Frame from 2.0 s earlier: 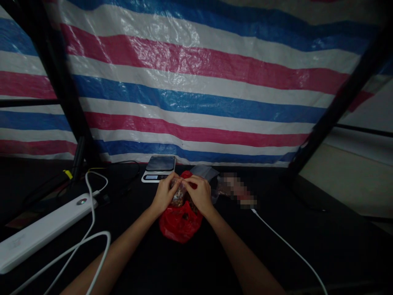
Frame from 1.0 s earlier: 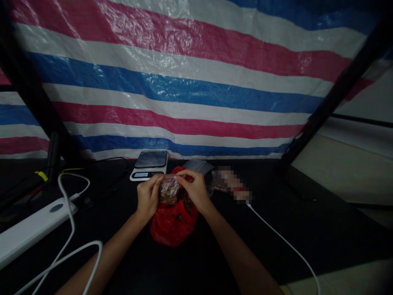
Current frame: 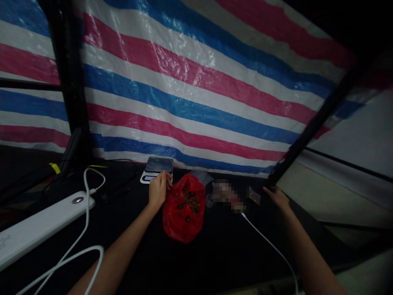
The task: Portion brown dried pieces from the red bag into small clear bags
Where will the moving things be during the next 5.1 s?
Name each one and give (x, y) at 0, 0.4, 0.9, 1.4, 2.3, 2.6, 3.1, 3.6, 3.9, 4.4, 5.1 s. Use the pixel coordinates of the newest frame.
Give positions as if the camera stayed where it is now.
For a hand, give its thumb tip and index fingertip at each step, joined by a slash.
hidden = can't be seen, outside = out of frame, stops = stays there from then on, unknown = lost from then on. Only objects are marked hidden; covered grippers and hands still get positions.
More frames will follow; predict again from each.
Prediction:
small empty clear bag: hidden hidden (179, 164) (165, 166) (151, 161) (153, 166) (169, 176) (173, 176) (174, 169) (174, 165) (168, 173)
small empty clear bag: hidden hidden hidden (174, 176) (176, 175) (207, 163) hidden hidden hidden hidden hidden
left hand: (166, 172)/(173, 177) (170, 174)/(174, 183) (175, 175)/(177, 178) (167, 170)/(169, 175) (158, 165)/(158, 168) (163, 168)/(163, 172) (182, 182)/(183, 182) (180, 181)/(183, 182) (180, 179)/(181, 184) (174, 175)/(173, 179) (186, 186)/(189, 175)
right hand: (266, 181)/(266, 181) (197, 176)/(194, 173) (186, 166)/(182, 163) (184, 177)/(183, 166) (183, 175)/(182, 175) (212, 165)/(213, 163) (184, 174)/(180, 172) (181, 178)/(180, 177) (183, 176)/(182, 177) (182, 176)/(184, 178) (189, 176)/(188, 175)

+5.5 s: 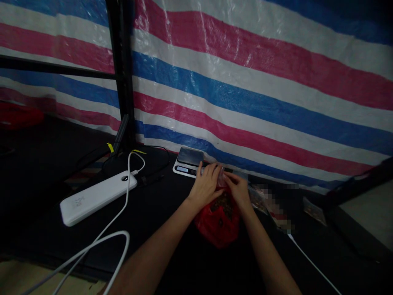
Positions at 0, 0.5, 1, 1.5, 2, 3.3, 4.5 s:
small empty clear bag: (204, 170) (202, 166) hidden hidden hidden (198, 153) (195, 160)
small clear bag: (221, 176) (219, 176) (217, 178) (212, 174) (214, 173) (230, 173) (249, 210)
left hand: (225, 188)/(221, 165) (224, 186)/(220, 165) (220, 185)/(217, 168) (216, 180)/(211, 166) (217, 182)/(212, 167) (204, 157)/(199, 147) (215, 183)/(215, 184)
right hand: (223, 175)/(220, 172) (219, 177)/(217, 172) (218, 176)/(216, 170) (215, 177)/(212, 179) (216, 176)/(216, 177) (228, 171)/(225, 169) (247, 216)/(250, 204)

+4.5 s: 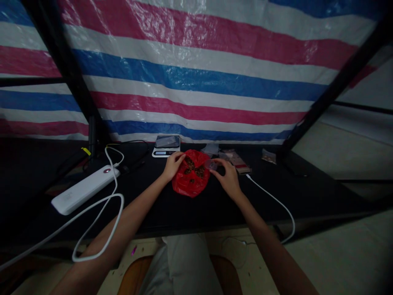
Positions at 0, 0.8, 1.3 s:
small clear bag: (211, 166) (194, 164) (187, 170)
left hand: (185, 154)/(187, 156) (180, 150)/(181, 157) (177, 149)/(178, 156)
right hand: (210, 170)/(212, 161) (195, 168)/(190, 161) (192, 173)/(182, 168)

